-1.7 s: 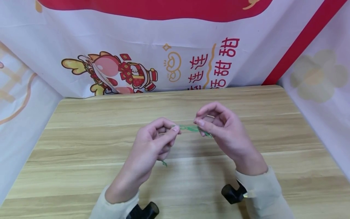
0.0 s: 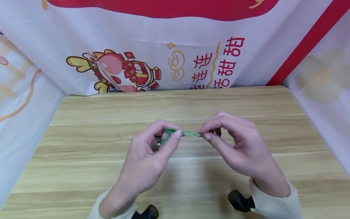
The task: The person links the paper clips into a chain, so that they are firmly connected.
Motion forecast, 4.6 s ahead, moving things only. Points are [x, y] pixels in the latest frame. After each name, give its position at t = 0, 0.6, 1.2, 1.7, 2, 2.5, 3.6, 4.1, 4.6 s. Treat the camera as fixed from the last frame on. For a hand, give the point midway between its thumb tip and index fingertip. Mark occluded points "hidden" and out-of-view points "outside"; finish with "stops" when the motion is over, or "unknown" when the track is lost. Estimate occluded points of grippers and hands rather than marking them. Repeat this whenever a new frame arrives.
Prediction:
green paper clip chain: [184, 133] [179, 136] [177, 148] [179, 147] [179, 137] [177, 130] [168, 120] [151, 132] [166, 128]
left hand: [180, 134] [171, 136] [185, 136] [187, 131] [183, 118] [171, 107] [134, 95] [137, 101] [160, 98]
right hand: [198, 134] [199, 124] [187, 125] [182, 118] [188, 114] [177, 141] [203, 136] [206, 133] [168, 139]

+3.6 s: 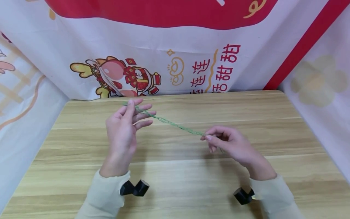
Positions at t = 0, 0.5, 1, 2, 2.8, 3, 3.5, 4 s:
green paper clip chain: [168, 123] [152, 134] [166, 131] [191, 143] [194, 152] [193, 154] [192, 152] [191, 141]
left hand: [136, 98] [138, 104] [160, 101] [185, 124] [188, 139] [190, 141] [190, 143] [193, 147]
right hand: [202, 138] [205, 135] [168, 141] [203, 118] [201, 127] [200, 133] [194, 133] [193, 134]

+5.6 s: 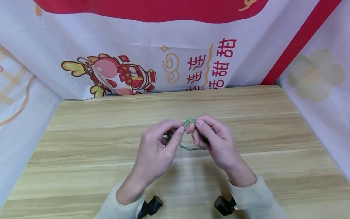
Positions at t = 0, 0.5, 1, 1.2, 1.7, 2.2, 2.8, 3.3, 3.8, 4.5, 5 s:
right hand: [191, 127] [193, 127] [193, 128] [194, 128] [191, 126] [190, 128] [188, 131] [189, 136] [185, 134] [189, 132] [189, 135]

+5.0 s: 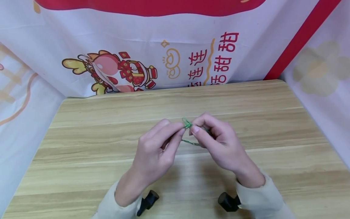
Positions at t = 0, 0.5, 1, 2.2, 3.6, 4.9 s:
green paper clip chain: [188, 131] [187, 134] [186, 135] [188, 140] [187, 143] [188, 144]
left hand: [182, 131] [181, 132] [175, 131] [181, 138] [180, 140] [183, 139]
right hand: [190, 131] [191, 134] [194, 132] [195, 136] [193, 135] [192, 137]

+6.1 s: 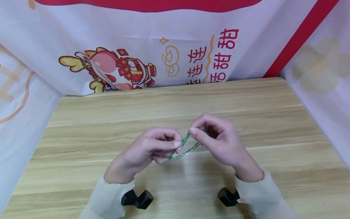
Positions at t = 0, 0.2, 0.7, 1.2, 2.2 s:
green paper clip chain: [185, 147] [186, 147] [182, 131] [180, 134] hidden
left hand: [176, 148] [175, 148] [166, 129] [166, 129] unknown
right hand: [189, 133] [190, 131] [191, 121] [188, 122] unknown

